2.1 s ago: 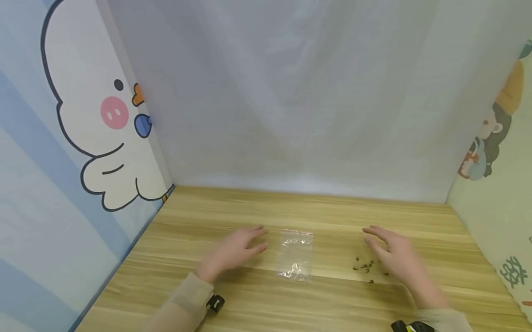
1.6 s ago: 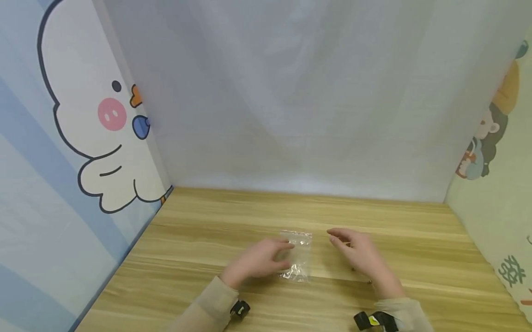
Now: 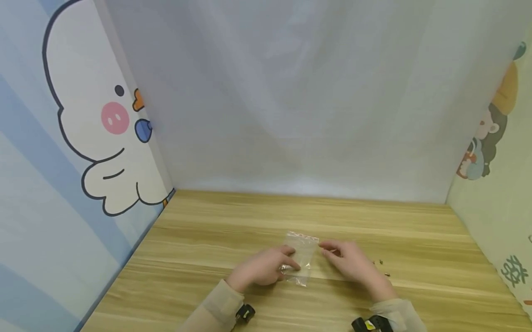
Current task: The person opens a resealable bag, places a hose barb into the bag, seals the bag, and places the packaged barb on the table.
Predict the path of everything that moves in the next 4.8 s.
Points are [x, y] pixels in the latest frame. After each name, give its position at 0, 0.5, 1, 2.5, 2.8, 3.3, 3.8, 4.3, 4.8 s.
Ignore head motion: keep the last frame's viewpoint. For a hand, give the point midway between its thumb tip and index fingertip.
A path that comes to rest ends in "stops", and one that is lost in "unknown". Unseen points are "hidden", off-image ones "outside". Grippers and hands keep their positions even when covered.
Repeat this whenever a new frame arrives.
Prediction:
small clear resealable bag: [299, 258] [303, 261] [304, 263] [305, 264] [304, 264] [301, 265] [308, 266] stops
left hand: [288, 266] [281, 267] [291, 263] [288, 258] [289, 261] [284, 258] [301, 259] stops
right hand: [314, 243] [314, 245] [316, 250] [317, 254] [317, 255] [316, 254] [317, 259] [319, 261] [318, 263]

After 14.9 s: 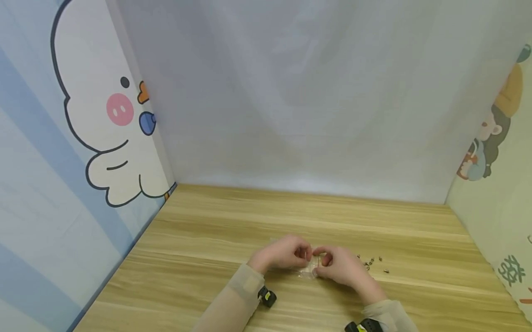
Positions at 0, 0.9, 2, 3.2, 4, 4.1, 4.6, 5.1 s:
right hand: [307, 257] [306, 255] [300, 252] [304, 254] [340, 245] [347, 247] [372, 256] [378, 265]

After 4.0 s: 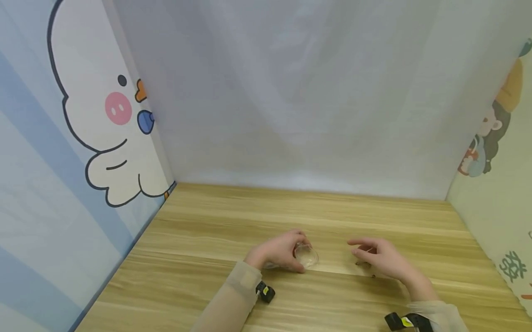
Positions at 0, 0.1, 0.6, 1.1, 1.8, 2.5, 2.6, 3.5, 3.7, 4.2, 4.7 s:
right hand: [341, 242] [348, 244] [372, 253] [378, 261] stops

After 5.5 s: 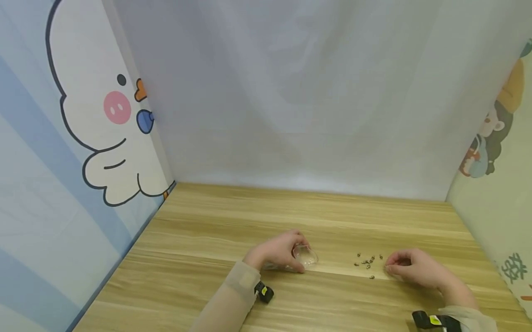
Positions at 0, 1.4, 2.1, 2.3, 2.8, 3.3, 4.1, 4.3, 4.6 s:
small metal hose barb: [386, 267] [359, 262] [324, 255] [321, 255] [312, 258] [310, 256] [310, 251] stops
right hand: [376, 262] [351, 257] [320, 250] [315, 251] [306, 253] [305, 251] [306, 246] stops

